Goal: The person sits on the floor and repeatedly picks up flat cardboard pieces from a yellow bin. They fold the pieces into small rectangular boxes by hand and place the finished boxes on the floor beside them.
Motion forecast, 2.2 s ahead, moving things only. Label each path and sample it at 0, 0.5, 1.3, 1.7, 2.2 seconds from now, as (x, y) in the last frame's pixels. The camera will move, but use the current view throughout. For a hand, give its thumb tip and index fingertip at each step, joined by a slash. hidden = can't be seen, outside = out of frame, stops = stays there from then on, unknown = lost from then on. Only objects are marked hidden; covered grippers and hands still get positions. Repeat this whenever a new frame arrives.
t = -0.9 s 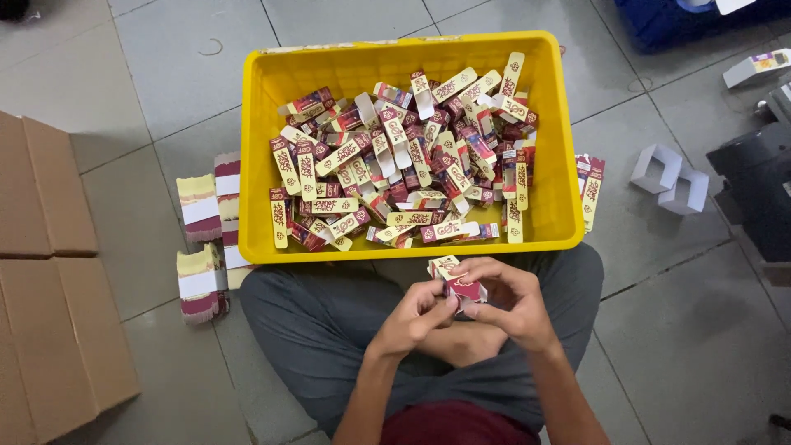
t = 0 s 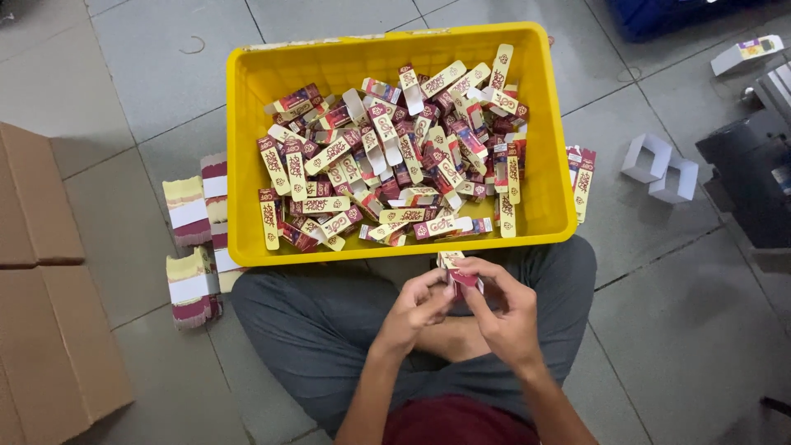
small maroon and cream cardboard box: (459, 276) (454, 279) (449, 287) (451, 295) (446, 297)
left hand: (450, 291)/(461, 287) (446, 294)/(457, 283) (453, 298)/(443, 313) (460, 301)/(439, 327) (454, 300)/(433, 325)
right hand: (464, 293)/(460, 268) (474, 306)/(454, 271) (473, 306)/(462, 298) (472, 302)/(461, 303) (466, 304)/(462, 300)

